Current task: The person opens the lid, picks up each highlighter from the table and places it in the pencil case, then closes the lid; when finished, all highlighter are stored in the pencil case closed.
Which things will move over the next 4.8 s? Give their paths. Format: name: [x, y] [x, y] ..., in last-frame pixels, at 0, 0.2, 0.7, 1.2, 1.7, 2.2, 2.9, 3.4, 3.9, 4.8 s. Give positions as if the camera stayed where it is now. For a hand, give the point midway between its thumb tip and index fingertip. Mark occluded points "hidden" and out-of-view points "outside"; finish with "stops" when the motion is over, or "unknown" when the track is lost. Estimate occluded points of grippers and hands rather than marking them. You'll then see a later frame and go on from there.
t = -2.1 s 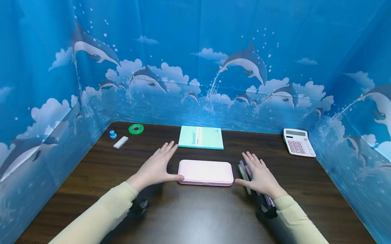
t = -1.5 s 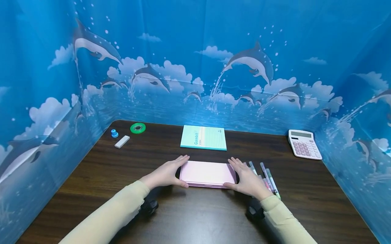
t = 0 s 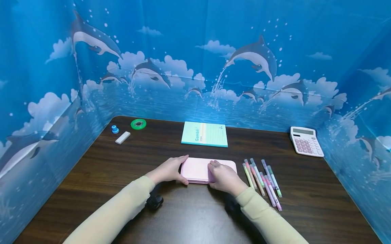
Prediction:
right hand: [205, 176] [206, 176] [206, 177] [206, 177] [207, 179] [206, 171] [221, 153] [232, 148] [233, 146] [240, 150]

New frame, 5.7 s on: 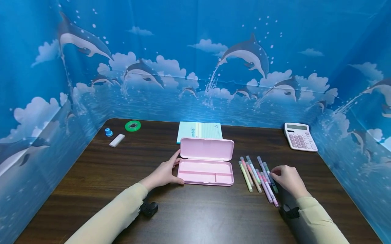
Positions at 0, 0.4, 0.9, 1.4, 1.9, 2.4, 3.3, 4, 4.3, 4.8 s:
green highlighter: [271, 178] [272, 178] [275, 177] [271, 168] [251, 165] [233, 163] [211, 164] stops
right hand: [267, 175] [268, 177] [271, 177] [265, 169] [244, 166] [226, 164] [205, 165] [214, 162] [222, 163] [242, 163]

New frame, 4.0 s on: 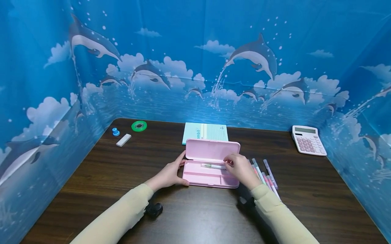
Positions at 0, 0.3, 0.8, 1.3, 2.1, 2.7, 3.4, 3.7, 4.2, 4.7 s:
lavender highlighter: [271, 174] [271, 174] [271, 174] [271, 174] [274, 176] [273, 172] [253, 168] [243, 168] [223, 168] [217, 170]
right hand: [220, 164] [227, 165] [248, 165] [263, 169] [270, 176] [268, 173] [248, 169] [237, 168] [220, 169] [213, 169]

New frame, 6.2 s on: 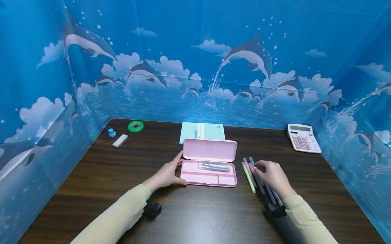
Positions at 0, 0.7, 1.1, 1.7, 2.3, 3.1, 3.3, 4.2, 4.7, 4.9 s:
pink highlighter: [275, 193] [275, 193] [274, 189] [277, 183] [267, 174] [232, 169] [221, 169] [213, 170] stops
right hand: [250, 169] [268, 184] [268, 185] [269, 181] [256, 173] [223, 169] [215, 169] [214, 166] [230, 166] [238, 168]

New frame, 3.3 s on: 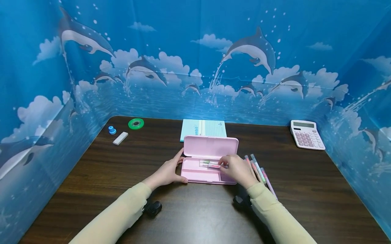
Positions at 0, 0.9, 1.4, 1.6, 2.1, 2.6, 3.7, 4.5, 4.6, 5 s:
pink highlighter: [222, 167] [214, 168] stops
pink-purple highlighter: [269, 184] [269, 184] [269, 184] [269, 184] [269, 184] [273, 182] [269, 172] [239, 166] [235, 165] [221, 166]
right hand: [216, 167] [214, 164] [232, 165] [239, 166] [259, 173] [266, 180] [263, 173] [233, 165] [228, 165] [215, 166]

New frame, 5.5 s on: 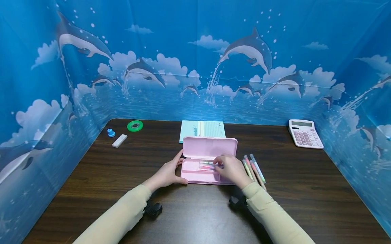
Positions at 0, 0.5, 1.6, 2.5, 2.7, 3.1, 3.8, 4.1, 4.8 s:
light blue highlighter: [258, 169] [258, 169] [258, 169] [263, 171] [264, 170] [263, 168] [244, 168] [233, 170] [207, 177]
right hand: [210, 167] [218, 165] [254, 168] [261, 173] [262, 173] [261, 171] [243, 169] [231, 171] [206, 178]

